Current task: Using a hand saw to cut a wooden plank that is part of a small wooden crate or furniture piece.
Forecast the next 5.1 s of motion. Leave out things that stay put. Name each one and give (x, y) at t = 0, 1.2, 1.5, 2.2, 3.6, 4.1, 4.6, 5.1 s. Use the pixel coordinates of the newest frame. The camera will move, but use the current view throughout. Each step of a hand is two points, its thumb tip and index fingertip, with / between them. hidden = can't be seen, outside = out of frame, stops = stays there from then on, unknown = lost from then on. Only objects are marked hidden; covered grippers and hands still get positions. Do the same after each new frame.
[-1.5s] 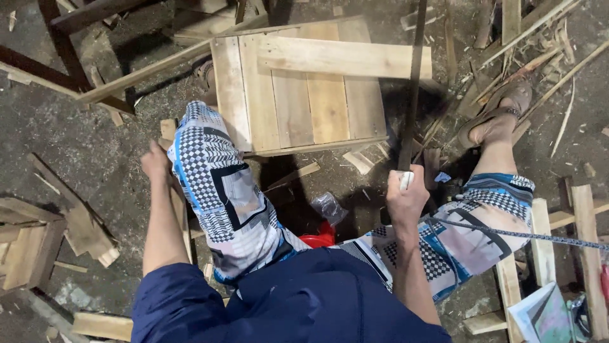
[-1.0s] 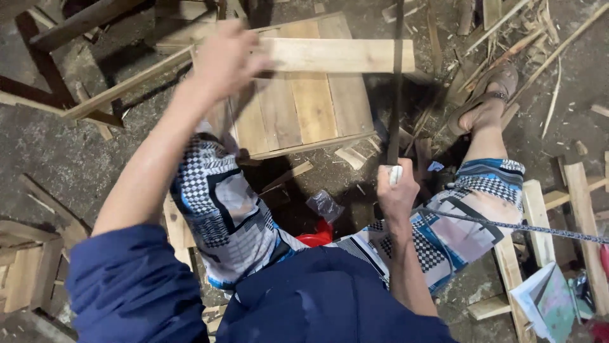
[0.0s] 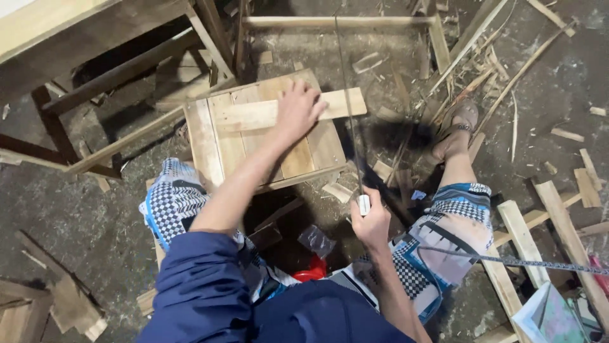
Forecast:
hand saw with white handle: (351, 119) (350, 122) (349, 124) (348, 114) (350, 129) (350, 124) (354, 128) (354, 131)
left hand: (325, 103)/(318, 96) (334, 86)/(324, 95) (335, 84)/(325, 95) (332, 84)/(324, 95) (333, 86)/(325, 97) (333, 87)/(325, 98) (339, 86)/(329, 94) (335, 97)/(327, 98)
right hand: (350, 203)/(360, 188) (353, 207)/(360, 194) (351, 205)/(359, 192) (354, 177)/(360, 167) (356, 212)/(361, 204) (353, 193)/(358, 188) (353, 197)/(362, 189) (356, 209)/(365, 195)

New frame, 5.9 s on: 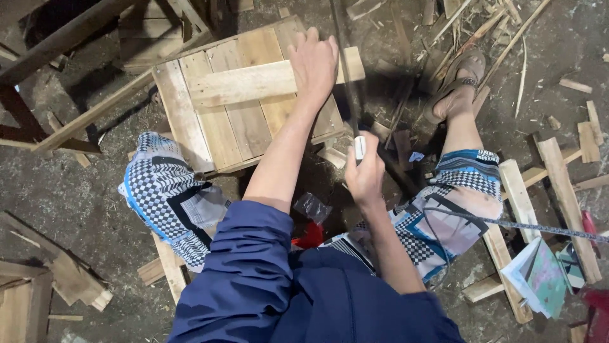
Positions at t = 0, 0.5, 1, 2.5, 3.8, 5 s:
hand saw with white handle: (346, 76) (348, 81) (350, 77) (347, 91) (346, 90) (345, 82)
left hand: (332, 39)/(323, 54) (332, 40)/(325, 56) (333, 39)/(325, 50) (327, 33)/(320, 49) stops
right hand: (352, 152)/(359, 133) (352, 163)/(360, 148) (348, 160)/(357, 146) (352, 181)/(360, 169) (355, 179)/(362, 168) (350, 168)/(359, 153)

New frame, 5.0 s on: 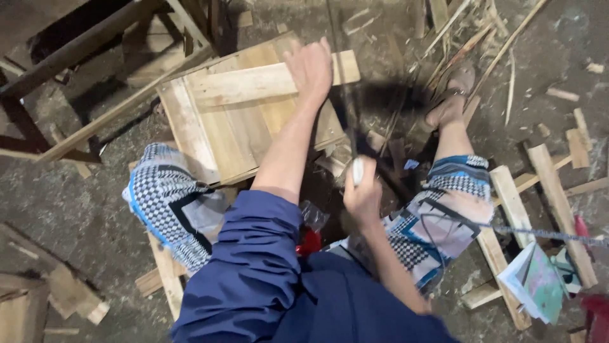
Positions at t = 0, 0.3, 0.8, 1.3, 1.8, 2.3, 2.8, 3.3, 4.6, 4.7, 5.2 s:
hand saw with white handle: (344, 91) (345, 95) (356, 101) (354, 101) (359, 102) (356, 102) (351, 99) (352, 99) (374, 94) (371, 96) (357, 96)
small slatted wooden crate: (250, 110) (250, 110) (250, 110) (257, 109) (256, 99) (253, 96) stops
left hand: (324, 41)/(321, 66) (326, 42)/(319, 62) (266, 85)/(258, 76) (205, 113)/(181, 101) (196, 93)/(171, 77) (246, 78)/(232, 71) (338, 42)/(328, 48) (338, 47)/(328, 57) (346, 55)/(330, 60) (349, 59)/(329, 60) (338, 45)/(326, 65)
right hand: (350, 173)/(358, 158) (353, 190)/(362, 177) (355, 190)/(366, 177) (353, 189)/(364, 175) (355, 192)/(367, 178) (357, 189)/(367, 174) (356, 190)/(365, 174) (357, 189)/(366, 174) (365, 176)/(375, 163) (363, 177)/(374, 165) (356, 179)/(366, 165)

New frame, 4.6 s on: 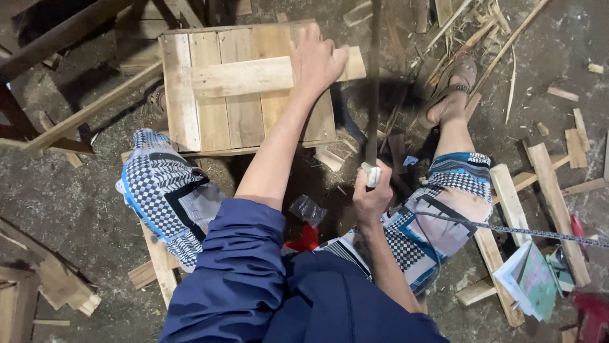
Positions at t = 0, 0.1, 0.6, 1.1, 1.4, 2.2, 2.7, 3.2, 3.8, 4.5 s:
hand saw with white handle: (374, 91) (371, 92) (356, 91) (352, 80) (352, 87) (352, 96) (349, 96) (350, 82) (352, 72) (351, 86)
left hand: (345, 48)/(329, 54) (348, 53)/(328, 54) (338, 37)/(325, 58) (337, 40)/(326, 57) (336, 40)/(325, 54) (333, 39)/(325, 56) (331, 41)/(323, 54) (331, 38)/(322, 52) (336, 44)/(327, 49) (334, 35)/(323, 54)
right hand: (362, 174)/(373, 162) (360, 175)/(372, 163) (353, 177)/(363, 164) (353, 154)/(361, 139) (352, 164)/(362, 151) (354, 183)/(364, 168) (352, 189)/(359, 177) (351, 156)/(356, 147) (349, 143)/(359, 130) (350, 166)/(358, 154)

